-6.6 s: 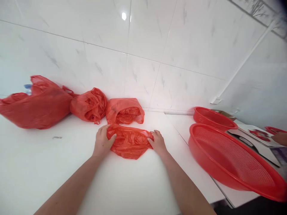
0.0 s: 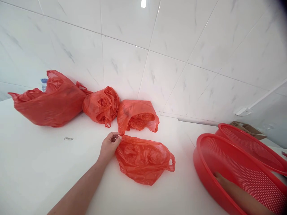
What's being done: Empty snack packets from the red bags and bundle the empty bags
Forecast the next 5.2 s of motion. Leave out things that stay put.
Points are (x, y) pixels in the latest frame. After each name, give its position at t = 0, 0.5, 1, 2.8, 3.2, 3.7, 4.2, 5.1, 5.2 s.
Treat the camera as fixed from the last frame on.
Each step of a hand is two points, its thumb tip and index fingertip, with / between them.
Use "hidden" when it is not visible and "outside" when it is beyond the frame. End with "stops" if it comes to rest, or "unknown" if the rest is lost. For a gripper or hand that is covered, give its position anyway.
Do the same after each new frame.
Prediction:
red plastic bag: (144, 159) (144, 159) (144, 159) (145, 161) (140, 161) (143, 161) (146, 152) (145, 159) (145, 159)
dark red patterned snack packet: hidden hidden hidden (135, 152) (135, 152) (135, 152) (135, 152) (134, 147) (134, 145)
left hand: (122, 136)/(120, 135) (122, 136)/(120, 136) (122, 137)/(121, 136) (121, 137)/(121, 135) (121, 137)/(121, 136) (119, 134)/(119, 135) (123, 146)/(123, 140) (133, 145)/(135, 145) (132, 144)/(135, 143)

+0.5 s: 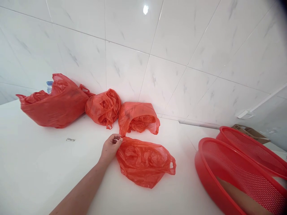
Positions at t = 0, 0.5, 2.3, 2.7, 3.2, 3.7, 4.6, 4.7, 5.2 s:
red plastic bag: (144, 162) (145, 161) (145, 163) (141, 164) (143, 163) (147, 154) (146, 161) stops
dark red patterned snack packet: hidden hidden (136, 154) (136, 154) (136, 154) (136, 154) (136, 149) stops
left hand: (123, 138)/(121, 138) (123, 139)/(122, 138) (122, 139)/(122, 137) (122, 139)/(122, 138) (120, 136)/(120, 137) (124, 148)/(124, 142) (134, 147)/(136, 147) (133, 146)/(136, 145) (140, 153)/(142, 154)

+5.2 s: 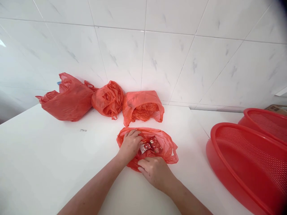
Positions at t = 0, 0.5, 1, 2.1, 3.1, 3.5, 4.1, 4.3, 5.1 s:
red and white snack packet: (145, 148) (145, 148) (145, 148) (143, 147) (142, 145) (141, 143) (144, 150) stops
left hand: (142, 140)/(144, 141) (138, 138)/(141, 136) (133, 156)/(138, 151) (135, 153)/(143, 150) (137, 147)/(143, 140) (137, 147)/(140, 139) (142, 148)/(145, 141) (133, 140)/(137, 137) (130, 143)/(135, 134)
right hand: (143, 166)/(144, 171) (142, 166)/(142, 170) (142, 167)/(142, 171) (142, 168)/(143, 173) (156, 148)/(155, 141) (163, 147)/(157, 142) (160, 145)/(156, 140) (157, 149)/(152, 146) (158, 150)/(151, 145)

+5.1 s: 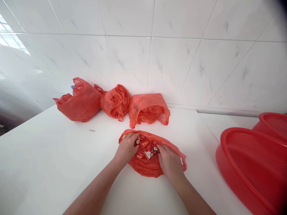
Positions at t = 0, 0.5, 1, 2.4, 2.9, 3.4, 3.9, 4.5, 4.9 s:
dark red patterned snack packet: (139, 140) (146, 148) (146, 148) (135, 144) (138, 139) stops
left hand: (136, 145)/(141, 136) (147, 154)/(151, 139) (151, 156)/(149, 138) (139, 145)/(140, 144) (133, 142)/(138, 142) stops
right hand: (163, 154)/(157, 148) (159, 150)/(158, 140) (155, 154)/(157, 140) (161, 151)/(159, 145) (152, 159)/(146, 153) (153, 160)/(149, 150) (153, 160)/(147, 153) (154, 158)/(149, 157) (150, 159)/(149, 154)

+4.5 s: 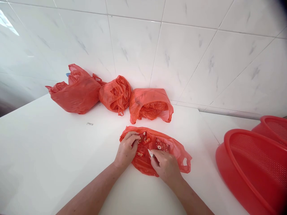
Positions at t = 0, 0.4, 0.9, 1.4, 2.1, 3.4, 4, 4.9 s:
right hand: (156, 156)/(150, 154) (152, 157)/(150, 151) (165, 153)/(160, 140) (168, 148)/(162, 140) (163, 147)/(162, 147) (164, 146)/(161, 143) (165, 148)/(158, 140) (171, 150)/(162, 140)

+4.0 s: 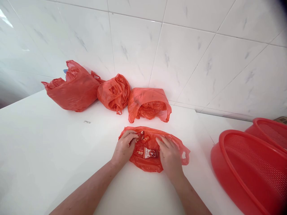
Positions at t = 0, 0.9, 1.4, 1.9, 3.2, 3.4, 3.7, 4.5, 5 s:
red plastic bag: (152, 150) (152, 151) (152, 151) (152, 151) (152, 151) (152, 151) (151, 150) (153, 151) (151, 156)
dark red patterned snack packet: (140, 136) (140, 136) (140, 135) (140, 135) (147, 144) (147, 144) (147, 144) (147, 144) hidden
left hand: (135, 138)/(139, 138) (134, 138)/(139, 138) (134, 138)/(139, 138) (134, 138)/(139, 138) (135, 139)/(140, 135) (130, 135)/(130, 125) (129, 134)/(128, 123) (124, 133)/(122, 125) (111, 103)/(106, 89)
right hand: (163, 147)/(156, 139) (168, 149)/(160, 139) (167, 151)/(158, 143) (160, 148)/(156, 145) (165, 146)/(162, 136) (169, 145)/(165, 138) (176, 142)/(180, 133) (185, 161)/(187, 170) (234, 136)/(229, 135)

